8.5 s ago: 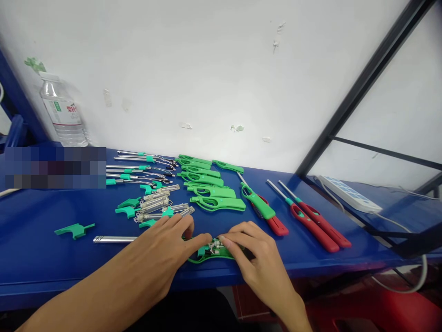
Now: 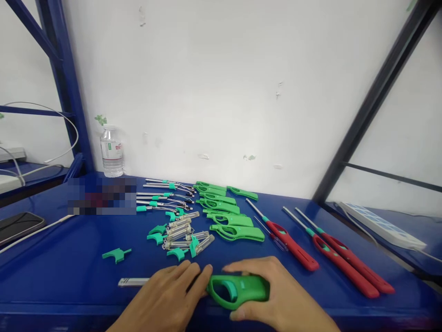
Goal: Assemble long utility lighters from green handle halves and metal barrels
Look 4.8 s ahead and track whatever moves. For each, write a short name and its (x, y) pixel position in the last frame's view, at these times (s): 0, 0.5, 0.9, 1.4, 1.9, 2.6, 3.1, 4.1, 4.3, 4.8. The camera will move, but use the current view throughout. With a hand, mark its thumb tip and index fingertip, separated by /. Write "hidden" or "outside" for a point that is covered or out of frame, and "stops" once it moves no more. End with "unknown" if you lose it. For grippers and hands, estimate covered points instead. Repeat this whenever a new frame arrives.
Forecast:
green lighter body with metal barrel: (206, 287) (203, 294) (203, 298) (206, 289) (205, 281) (201, 280) (197, 280) (197, 280) (198, 279) (201, 279)
green handle half: (238, 290) (226, 290) (223, 297) (224, 287) (218, 279) (216, 279) (212, 278) (213, 278) (215, 278) (217, 277)
left hand: (181, 287)/(211, 268) (193, 287)/(206, 274) (215, 303)/(216, 282) (210, 296)/(218, 275) (206, 285)/(217, 265) (189, 266)/(202, 255) (169, 239)/(170, 242) (190, 223)/(193, 230) (193, 224)/(192, 230) (188, 220)/(191, 229)
right hand: (228, 315)/(224, 273) (230, 302)/(225, 277) (240, 313)/(226, 286) (237, 283)/(230, 278) (230, 280)/(222, 270) (231, 277)/(222, 262) (234, 272)/(225, 266) stops

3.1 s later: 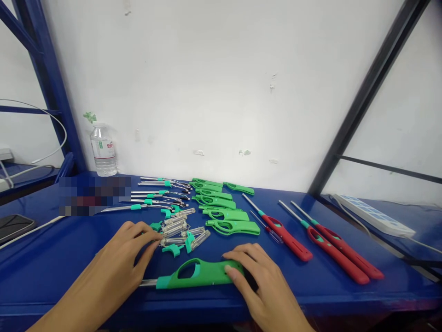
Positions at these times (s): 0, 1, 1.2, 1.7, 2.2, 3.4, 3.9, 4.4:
small screwdriver with red and clear handle: (268, 231) (268, 231) (268, 231) (268, 231) (269, 230) (253, 215) (256, 212) (262, 212)
left hand: (163, 237)/(165, 239) (186, 220)/(188, 226) (188, 221)/(188, 227) (183, 217)/(187, 225) (183, 207)/(180, 218) (223, 222)/(217, 227) (214, 215)/(211, 219) (227, 229)/(221, 225)
right hand: (229, 266)/(220, 261) (228, 267)/(220, 263) (228, 267)/(220, 264) (227, 267)/(220, 264) (274, 236)/(268, 233) (268, 199)/(265, 203) (271, 198)/(271, 199) (278, 195)/(275, 194)

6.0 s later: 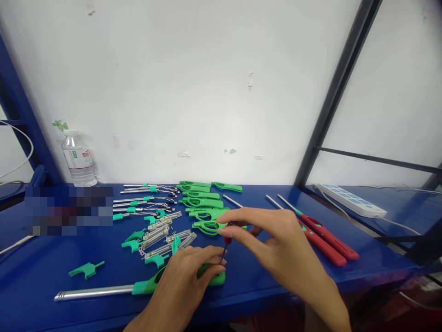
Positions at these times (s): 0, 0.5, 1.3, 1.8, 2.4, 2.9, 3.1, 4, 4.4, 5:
left hand: (218, 266)/(228, 258) (217, 266)/(227, 261) (214, 275)/(220, 283) (216, 266)/(225, 266) (220, 259)/(226, 268) (218, 258)/(226, 273) (218, 259)/(225, 275) (221, 255)/(225, 269) (219, 254)/(224, 273) (219, 255)/(225, 272)
right hand: (223, 227)/(215, 230) (216, 229)/(208, 230) (222, 227)/(209, 218) (217, 224)/(216, 218) (227, 216)/(224, 229) (229, 217)/(225, 229) (223, 221)/(232, 237) (219, 224)/(231, 233) (213, 227)/(238, 239) (223, 219)/(226, 232)

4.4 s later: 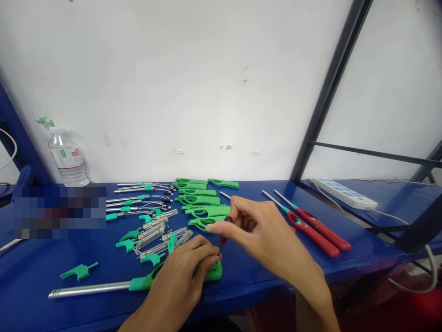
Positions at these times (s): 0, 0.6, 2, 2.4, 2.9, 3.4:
left hand: (214, 250)/(220, 268) (215, 252)/(221, 268) (216, 270)/(224, 264) (205, 278)/(218, 279) (206, 279)/(223, 274) (207, 277)/(223, 273)
right hand: (207, 224)/(232, 235) (217, 216)/(221, 229) (208, 228)/(242, 232) (214, 226)/(229, 236) (223, 214)/(217, 242) (211, 242)/(227, 237)

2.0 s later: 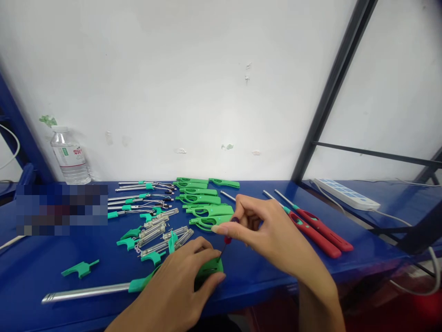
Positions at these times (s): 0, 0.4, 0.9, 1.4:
left hand: (217, 270)/(225, 264) (206, 277)/(219, 278) (207, 278)/(224, 273) (208, 276)/(223, 272)
right hand: (209, 227)/(243, 231) (215, 226)/(230, 236) (224, 213)/(218, 242) (212, 241)/(228, 236)

